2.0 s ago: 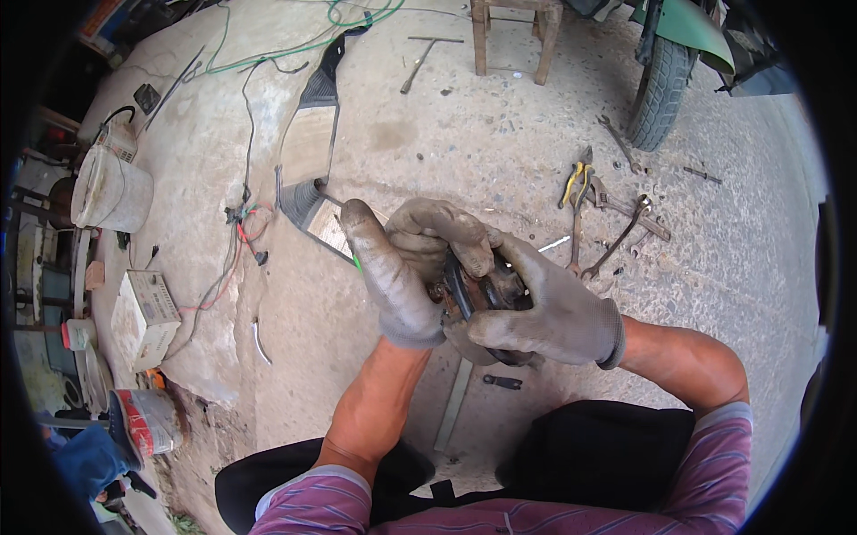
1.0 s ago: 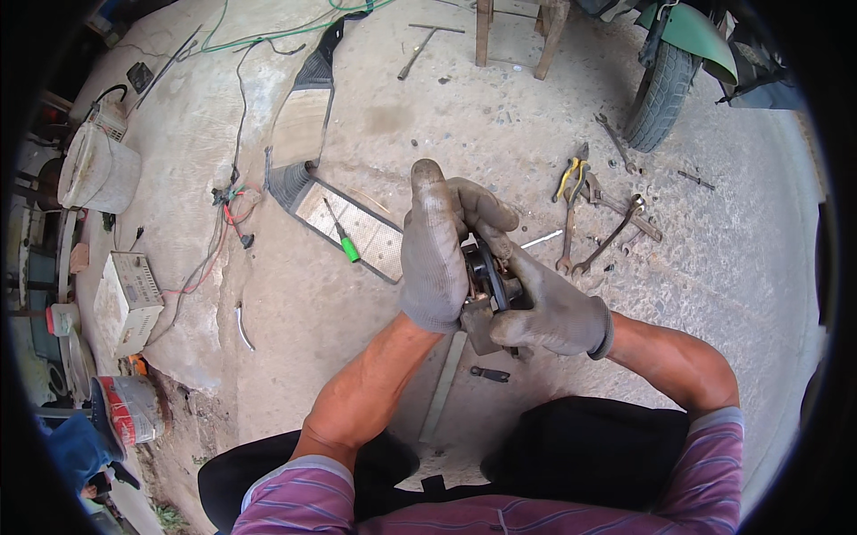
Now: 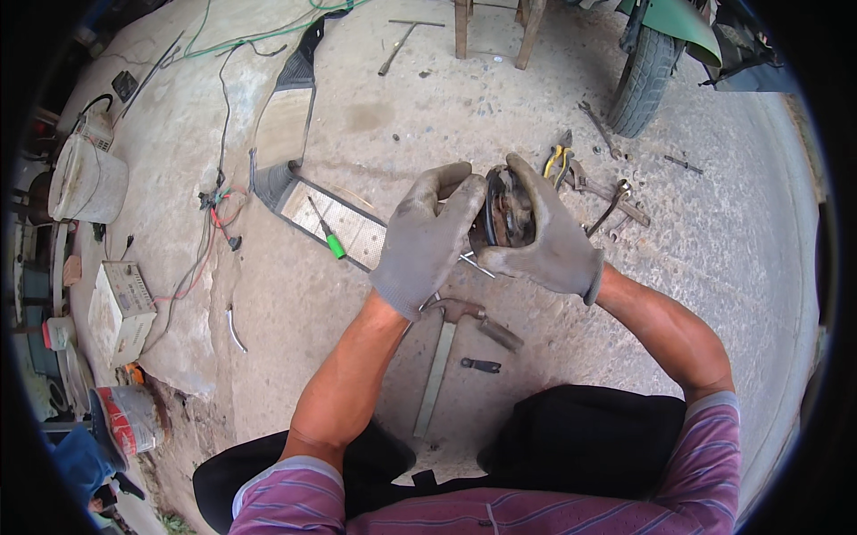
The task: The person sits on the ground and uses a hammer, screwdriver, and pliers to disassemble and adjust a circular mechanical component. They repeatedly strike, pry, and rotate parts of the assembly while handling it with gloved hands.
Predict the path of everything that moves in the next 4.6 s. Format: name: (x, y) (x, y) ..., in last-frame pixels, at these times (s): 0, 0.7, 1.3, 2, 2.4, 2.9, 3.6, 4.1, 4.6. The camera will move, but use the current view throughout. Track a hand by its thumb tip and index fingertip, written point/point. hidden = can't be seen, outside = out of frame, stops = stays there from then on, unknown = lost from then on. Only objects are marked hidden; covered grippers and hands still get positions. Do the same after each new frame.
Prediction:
round drum brake plate assembly: (506, 211) (504, 209) (537, 217) (528, 203) (555, 225) (556, 216) (551, 212) (537, 222) (565, 301)
left hand: (475, 182)/(464, 171) (462, 182)/(470, 164) (552, 285)/(509, 152) (549, 244)/(489, 142) (539, 283)/(528, 148) (521, 237)/(538, 185) (520, 199)/(521, 170) (459, 289)/(437, 284) (501, 291)/(483, 286)
right hand: (481, 259)/(517, 161) (544, 180)/(510, 179) (547, 183)/(500, 190) (548, 216)/(517, 163) (592, 283)/(532, 144) (605, 236)/(519, 157) (586, 188)/(520, 177) (569, 193)/(519, 188) (602, 288)/(559, 271)

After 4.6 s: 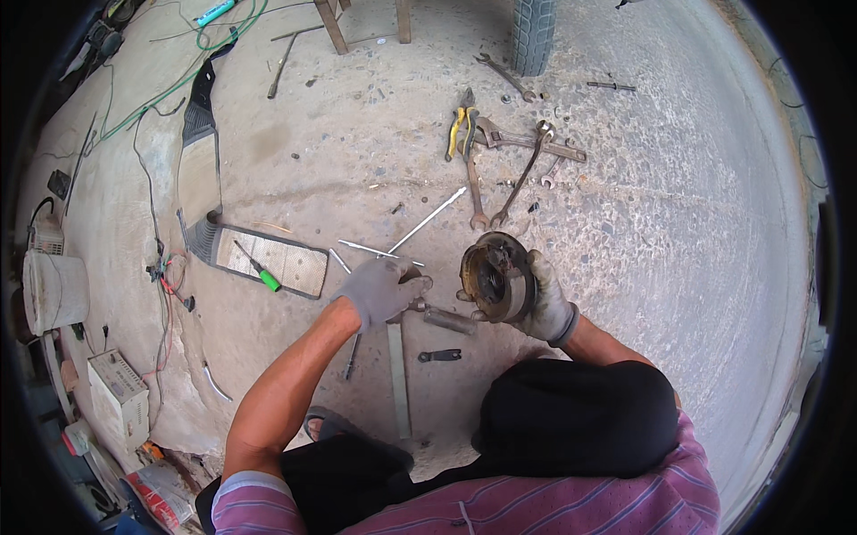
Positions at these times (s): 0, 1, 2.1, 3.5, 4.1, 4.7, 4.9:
round drum brake plate assembly: (497, 277) (561, 248) (496, 240) (481, 274) (490, 275) (499, 258) (502, 255)
yellow-handled pliers: (463, 124) (465, 115) (263, 176) (434, 272) (450, 270) (468, 271) (462, 266)
left hand: (429, 283)/(415, 281) (457, 137)/(451, 139) (278, 216)/(281, 186) (414, 310)/(427, 269) (420, 309)/(438, 272) (433, 332)/(454, 289) (429, 321)/(446, 284)
right hand: (533, 253)/(484, 245) (605, 266)/(545, 211) (550, 196)/(476, 206) (522, 227)/(465, 237) (527, 231)/(471, 236) (534, 250)/(483, 229) (541, 226)/(484, 223)

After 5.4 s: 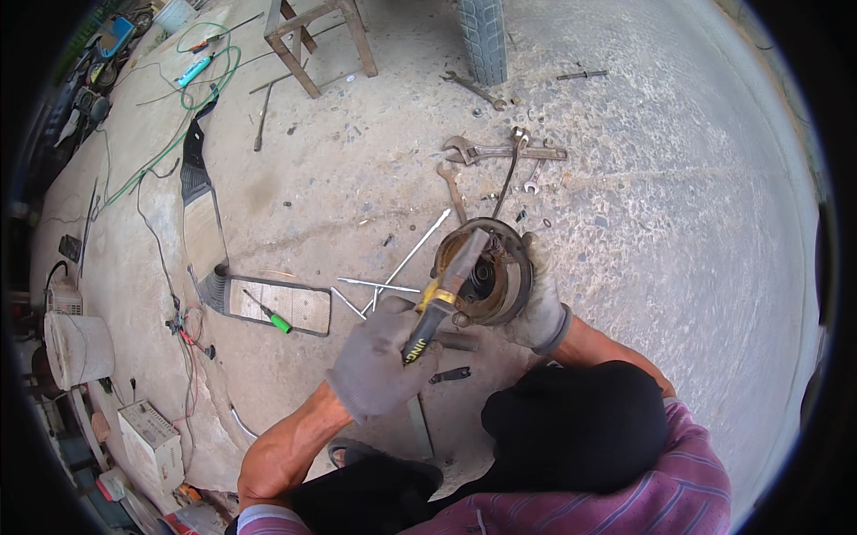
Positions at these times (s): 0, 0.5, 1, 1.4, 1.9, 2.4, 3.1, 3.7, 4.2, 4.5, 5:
round drum brake plate assembly: (485, 272) (485, 277) (482, 280) (480, 283) (477, 274) (473, 274) (450, 301) (465, 316) (467, 312) (457, 306) (458, 312)
yellow-handled pliers: (443, 294) (421, 297) (435, 303) (440, 313) (412, 324) (437, 336) (415, 364) (421, 358) (425, 354) (427, 351) hidden
small dark washer: (601, 222) (601, 222) (601, 222) (601, 222) (601, 222) (601, 222) (601, 222) (599, 220) (597, 219) (554, 212) (441, 291)
left hand: (422, 336)/(424, 327) (428, 351)/(425, 337) (423, 345)/(426, 334) (431, 356)/(425, 346) (420, 354)/(417, 336) (464, 337)/(459, 292) (399, 309)/(432, 291) (447, 319)/(455, 303) (452, 313)/(457, 298) (439, 303)/(449, 293) (451, 313)/(452, 303)
right hand: (539, 231)/(472, 232) (529, 239)/(460, 249) (528, 238)/(460, 242) (529, 252)/(467, 249) (493, 318)/(468, 227) (467, 331)/(475, 221) (486, 274)/(465, 270) (573, 230)/(580, 224) (595, 222)/(601, 221) (560, 211)/(554, 214) (472, 299)/(466, 285)

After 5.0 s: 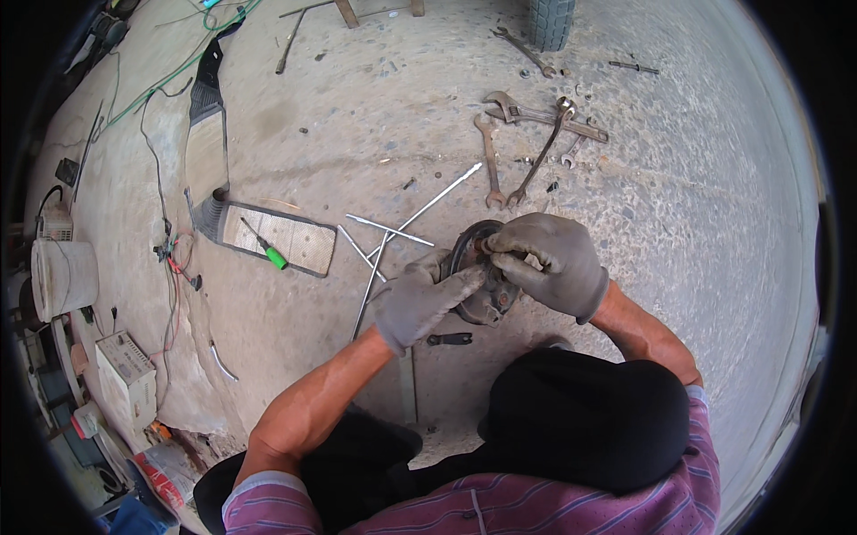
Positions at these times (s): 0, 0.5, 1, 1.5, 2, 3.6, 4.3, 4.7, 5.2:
round drum brake plate assembly: (483, 273) (488, 281) (491, 277) (492, 277) (491, 278) (567, 249) (532, 265) (519, 270) (448, 288)
small dark metal brake lever arm: (450, 340) (450, 340) (450, 340) (450, 340) (450, 340) (450, 340) (459, 343) (451, 346) (397, 284)
left hand: (477, 273)/(477, 262) (481, 280)/(483, 268) (487, 281)/(484, 266) (489, 284)/(489, 268) (488, 286)/(486, 268) (399, 262)/(396, 250) (453, 351)/(455, 341) (448, 340)/(461, 334) (385, 292)/(398, 282)
right hand: (504, 262)/(502, 245) (504, 273)/(506, 255) (509, 268)/(507, 246) (515, 261)/(510, 241) (511, 272)/(513, 253) (592, 239)/(579, 228) (557, 255)/(538, 238) (535, 248)/(518, 239) (455, 265)/(432, 263)

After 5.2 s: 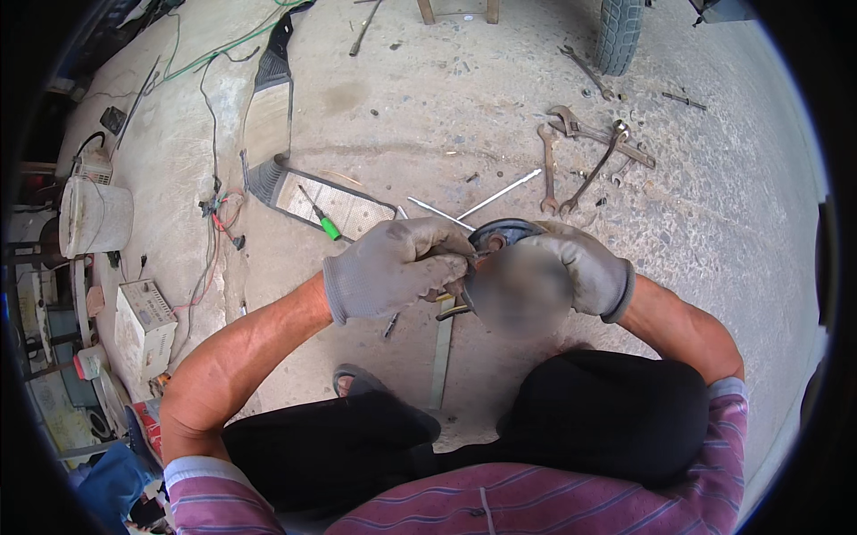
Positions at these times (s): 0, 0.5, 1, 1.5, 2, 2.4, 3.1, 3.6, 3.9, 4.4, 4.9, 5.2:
round drum brake plate assembly: (512, 270) (486, 285) (469, 348) (489, 267) (401, 353) (399, 310) (312, 345) (346, 330) (350, 360) (328, 455) (328, 471) (330, 467)
small dark metal brake lever arm: (469, 258) (427, 247) (444, 280) (341, 235) (329, 432) (306, 408) (229, 439) (235, 462) (239, 472) (272, 500) (281, 519) (282, 519)
left hand: (459, 263)/(468, 258) (417, 251)/(428, 236) (466, 287)/(472, 279) (375, 234)/(381, 230) (335, 419)/(344, 406) (309, 397)/(313, 377) (248, 424)/(238, 399) (234, 439)/(238, 424) (261, 448)/(255, 433) (280, 470)/(272, 445) (293, 496)/(284, 472) (300, 493)/(292, 473)
right hand: (522, 250)/(499, 246) (502, 259)/(476, 256) (493, 337)/(469, 308) (498, 248)/(465, 231) (385, 329)/(374, 342) (387, 279)/(378, 293) (290, 340)/(287, 347) (314, 309)/(315, 324) (330, 345)/(321, 345) (302, 433)/(308, 432) (309, 464)/(308, 459) (311, 461)/(313, 454)

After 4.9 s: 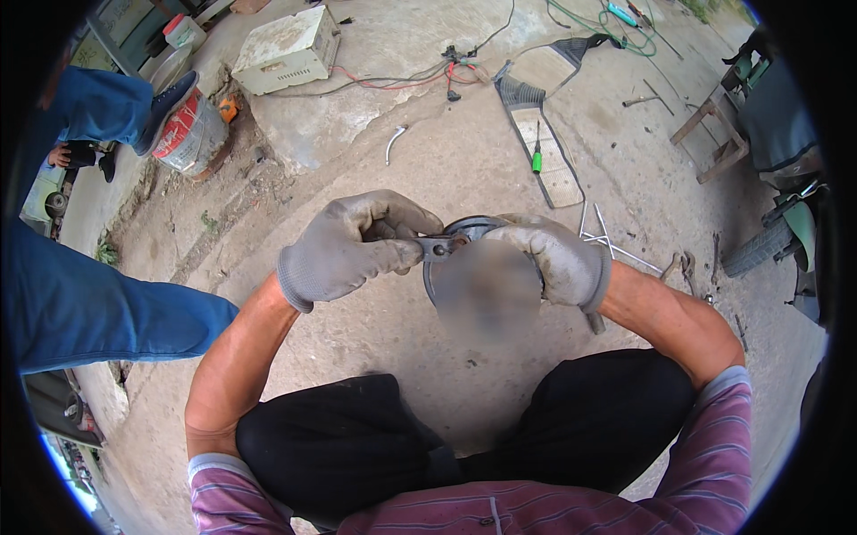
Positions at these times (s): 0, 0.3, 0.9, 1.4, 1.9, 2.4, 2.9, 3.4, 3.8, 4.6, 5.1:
round drum brake plate assembly: (478, 269) (479, 269) (491, 273) (488, 281) (494, 276) (497, 278) (493, 274) (496, 263) (492, 261) (493, 255) (489, 238)
small dark metal brake lever arm: (439, 247) (446, 249) (450, 253) (448, 268) (457, 257) (457, 260) (454, 260) (445, 254) (445, 251) (453, 242) (449, 211)
left hand: (419, 253)/(428, 228) (434, 258)/(439, 237) (439, 265)/(428, 256) (434, 270)/(422, 258) (446, 266)/(434, 268) (446, 267)/(430, 266) (447, 255)/(453, 227) (433, 213)/(466, 233) (442, 178)/(464, 236) (447, 216)/(455, 207) (469, 228)/(458, 182)
right hand: (487, 243)/(464, 243) (486, 243)/(468, 246) (484, 251)/(480, 251) (485, 257)/(481, 252) (491, 251)/(485, 252) (491, 256)/(486, 253) (489, 254)/(486, 247) (492, 249)/(484, 233) (491, 244)/(478, 222) (493, 227)/(476, 210) (504, 196)/(487, 201)

